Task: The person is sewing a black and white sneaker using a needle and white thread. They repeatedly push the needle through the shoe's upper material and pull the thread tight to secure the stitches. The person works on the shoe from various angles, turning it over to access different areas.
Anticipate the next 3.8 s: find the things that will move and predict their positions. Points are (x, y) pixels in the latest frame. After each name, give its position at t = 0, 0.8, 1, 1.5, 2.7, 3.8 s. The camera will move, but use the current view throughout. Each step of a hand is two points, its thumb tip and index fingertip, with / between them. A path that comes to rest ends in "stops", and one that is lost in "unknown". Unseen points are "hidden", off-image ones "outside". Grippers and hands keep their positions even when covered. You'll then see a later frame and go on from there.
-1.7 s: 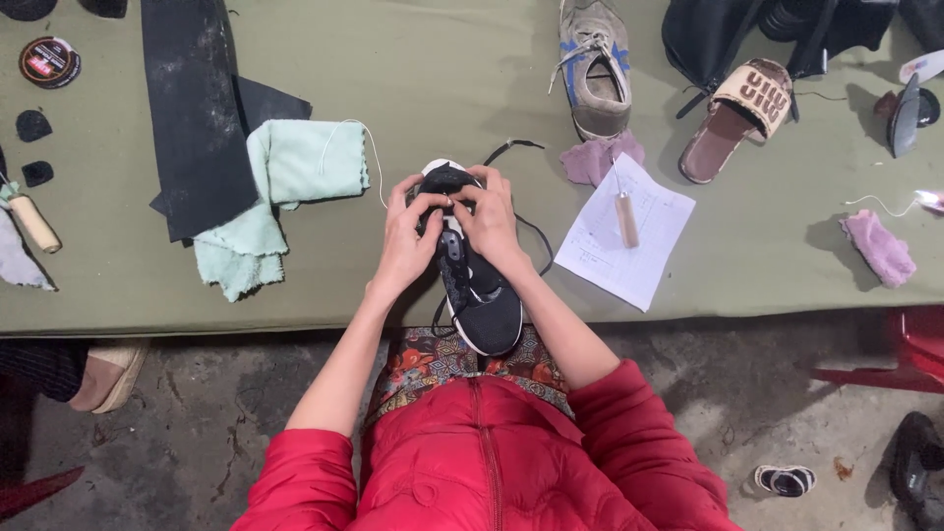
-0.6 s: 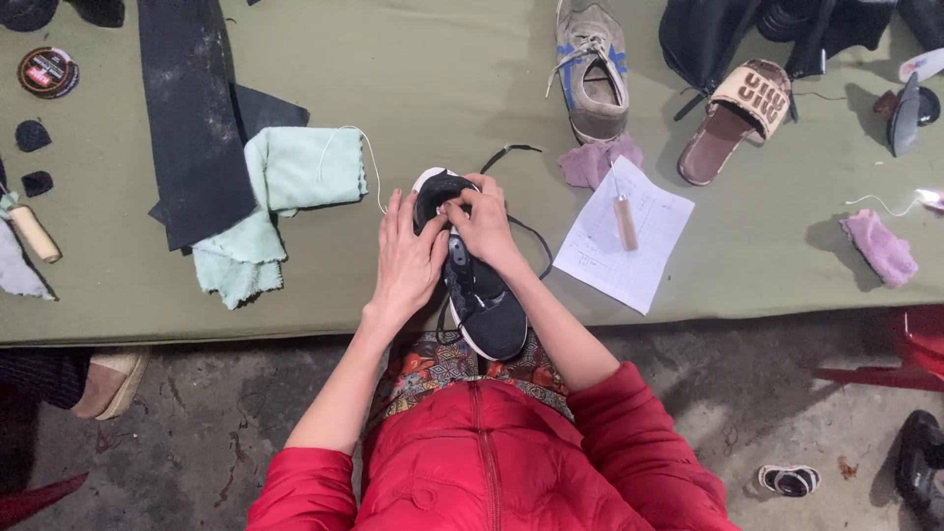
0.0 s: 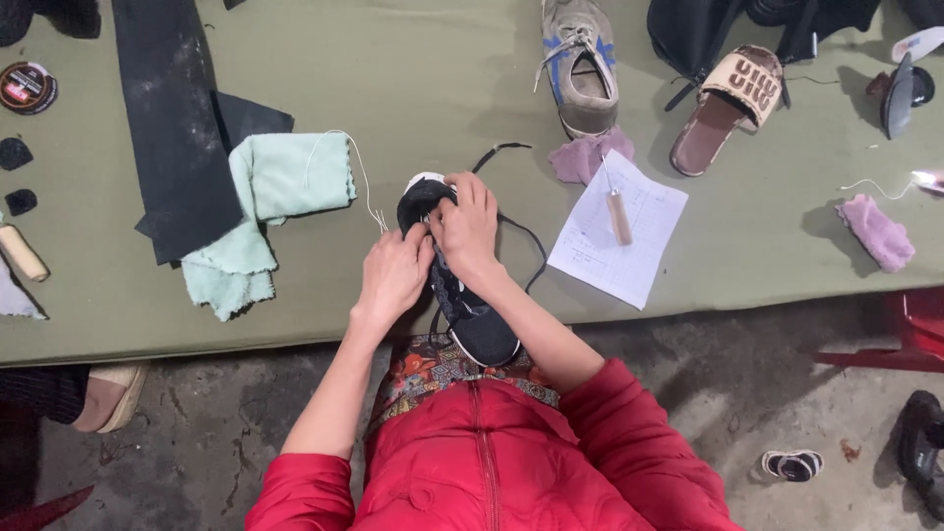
black and white sneaker: (465, 277) (462, 275) (462, 275) (463, 273) (450, 268) (443, 269)
white thread with needle: (370, 202) (366, 191) (367, 191) (365, 188) (362, 177) (361, 173)
left hand: (427, 241)/(427, 233) (424, 222)/(422, 217) (424, 207)/(422, 218) (436, 220)/(437, 208) (423, 206)/(420, 203) (409, 202)/(410, 197)
right hand: (437, 213)/(444, 219) (445, 212)/(450, 213) (442, 213)/(447, 214) (449, 206)/(453, 205) (427, 212)/(429, 206) (431, 212)/(435, 207)

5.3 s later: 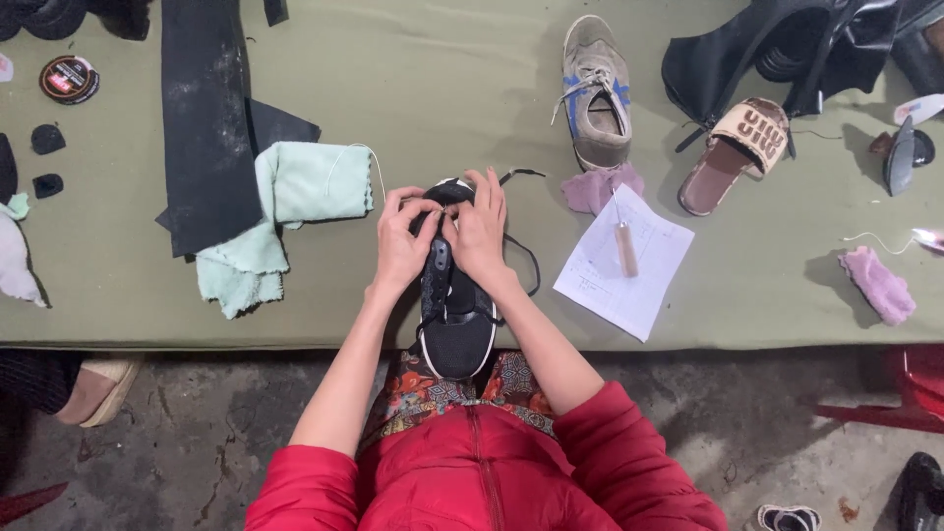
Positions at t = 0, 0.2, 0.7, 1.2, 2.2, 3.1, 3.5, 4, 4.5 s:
white thread with needle: (383, 189) (382, 185) (382, 187) (382, 188) (382, 185) (382, 185) (385, 187) (391, 201) (395, 215)
left hand: (434, 213)/(438, 209) (433, 213)/(436, 209) (437, 220)/(435, 218) (444, 220)/(439, 221) (444, 220)/(438, 223) (439, 215)/(435, 220) (439, 212)/(437, 213) (434, 230)/(437, 236) (425, 212)/(432, 215)
right hand: (446, 222)/(453, 218) (446, 223)/(451, 219) (446, 217)/(445, 214) (443, 214)/(445, 212) (450, 218)/(451, 215) (449, 216)/(450, 213) (453, 222)/(457, 219) (456, 219)/(462, 218) (537, 227)/(524, 217)

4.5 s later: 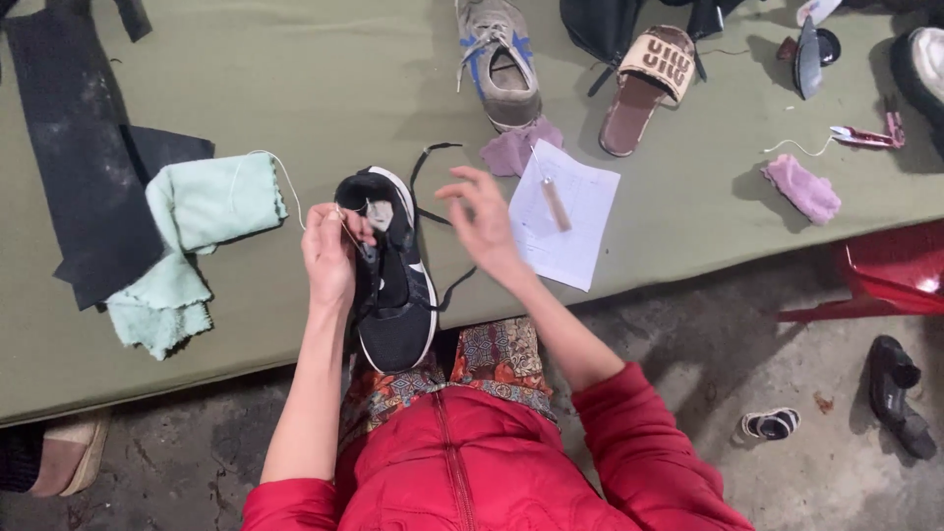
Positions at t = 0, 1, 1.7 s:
red thread snips: (863, 137) (863, 137) (837, 142)
left hand: (334, 211)/(343, 213) (345, 253)/(351, 261) (355, 260)/(363, 266)
right hand: (456, 203)/(439, 196) (814, 166)/(865, 136) (842, 166)/(858, 153)

